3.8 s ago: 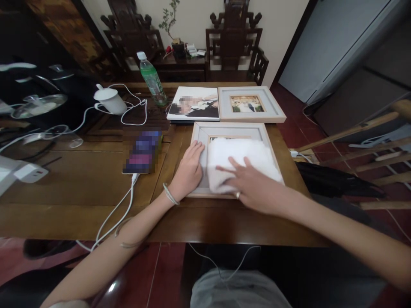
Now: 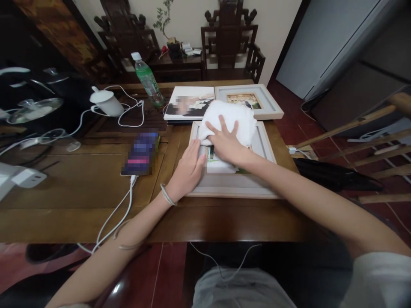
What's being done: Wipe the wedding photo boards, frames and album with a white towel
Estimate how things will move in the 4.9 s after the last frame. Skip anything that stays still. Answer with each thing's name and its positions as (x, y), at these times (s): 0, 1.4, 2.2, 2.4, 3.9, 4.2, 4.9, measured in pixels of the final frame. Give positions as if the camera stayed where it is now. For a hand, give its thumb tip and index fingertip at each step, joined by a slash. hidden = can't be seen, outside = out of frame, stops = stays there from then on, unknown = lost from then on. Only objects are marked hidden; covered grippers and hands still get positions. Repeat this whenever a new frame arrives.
white folded towel: (228, 124) hidden (266, 163) (268, 172) (271, 185) (271, 185) (269, 182)
light wooden frame with garden wedding photo: (231, 157) (231, 157) (228, 156) (230, 157) (245, 91) (246, 97) (249, 94)
left hand: (205, 155)/(203, 139) (203, 160)/(206, 148) (196, 152)/(192, 144) (198, 150)/(201, 153) (220, 95)/(216, 97) unknown

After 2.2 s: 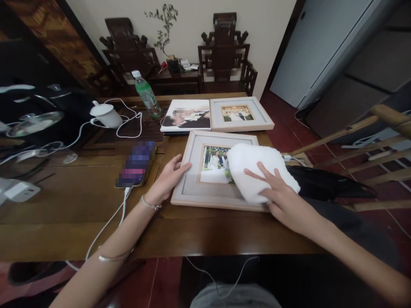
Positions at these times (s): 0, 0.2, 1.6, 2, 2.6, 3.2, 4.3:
white folded towel: (260, 172) (263, 181) (266, 194) (266, 194) (264, 191) (258, 179) (302, 185)
light wooden frame with garden wedding photo: (222, 166) (222, 168) (237, 104) (239, 109) stops
white wedding portrait photo board: (187, 115) (187, 115) (187, 115) (187, 115) (187, 115) (187, 115) (165, 117)
left hand: (191, 162)/(187, 154) (192, 161)/(195, 164) (214, 107)/(211, 109) unknown
right hand: (275, 200)/(255, 202) (284, 212)/(266, 219) (267, 111)/(269, 113) (267, 115)/(268, 118) (278, 171)/(270, 162) (253, 208)/(256, 211) (365, 177)/(352, 194)

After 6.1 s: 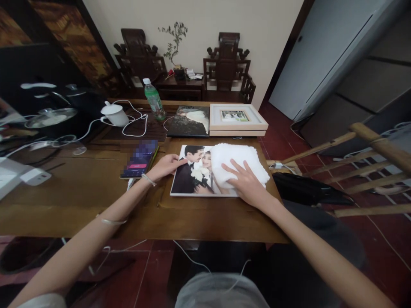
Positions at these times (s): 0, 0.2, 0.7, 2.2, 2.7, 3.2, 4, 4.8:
white folded towel: (239, 166) (238, 166) (237, 162) (237, 147) (242, 178) (234, 147) (230, 140) (223, 154)
left hand: (189, 160)/(183, 165) (189, 160)/(178, 166) (194, 160)/(195, 152) (196, 166)/(196, 152) stops
right hand: (243, 185)/(228, 186) (238, 183)/(226, 185) (237, 179)/(224, 180) (244, 160)/(229, 159) (249, 195)/(230, 198) (241, 161)/(226, 160) (236, 151)/(222, 150) (227, 166)/(213, 167)

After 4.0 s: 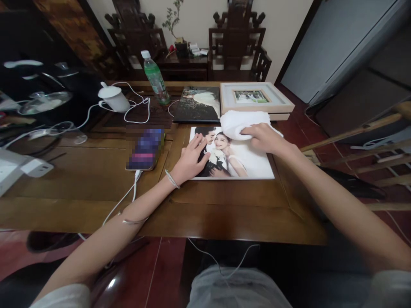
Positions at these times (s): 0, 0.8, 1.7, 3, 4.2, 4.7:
white folded towel: (247, 126) (241, 142) (240, 160) (231, 132) (219, 162) (253, 140)
left hand: (209, 154)/(209, 140) (207, 154)/(209, 140) (205, 153)/(208, 140) (202, 150)/(207, 137) (191, 136)/(199, 130) (208, 153)/(211, 143)
right hand: (255, 139)/(237, 138) (246, 156)/(228, 158) (244, 178)/(223, 178) (230, 146)/(212, 144) (214, 184)/(204, 188) (253, 157)/(234, 155)

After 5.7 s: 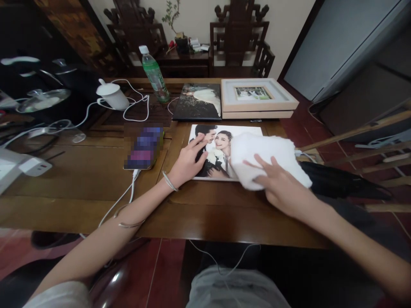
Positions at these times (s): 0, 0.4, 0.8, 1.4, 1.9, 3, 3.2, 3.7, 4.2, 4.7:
white folded towel: (268, 161) (260, 147) (258, 126) (262, 155) (258, 143) (251, 167) (247, 181) (238, 122) (246, 184) (232, 123)
right hand: (272, 187)/(249, 185) (270, 166)/(248, 167) (268, 143)/(248, 140) (267, 174)/(246, 176) (260, 165)/(240, 163) (259, 190)/(238, 192) (257, 205)/(238, 212) (242, 133)/(227, 136) (252, 209)/(231, 213) (231, 136)/(218, 139)

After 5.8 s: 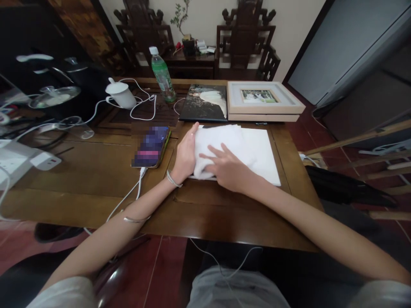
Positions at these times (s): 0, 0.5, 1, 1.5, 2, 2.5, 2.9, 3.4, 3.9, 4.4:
white folded towel: (223, 151) (259, 145) (222, 128) (268, 181) (263, 130) (274, 185) (262, 133) (278, 180) (263, 128) (277, 184)
left hand: (192, 134)/(201, 123) (210, 150)/(214, 140) (210, 151)/(216, 141) stops
right hand: (220, 170)/(206, 172) (264, 164)/(243, 166) (226, 139)/(212, 141) (282, 205)/(263, 213) (277, 144)/(259, 143) (287, 208)/(269, 216) (278, 147)/(260, 149) (293, 203)/(271, 208) (275, 144)/(256, 143) (294, 209)/(275, 217)

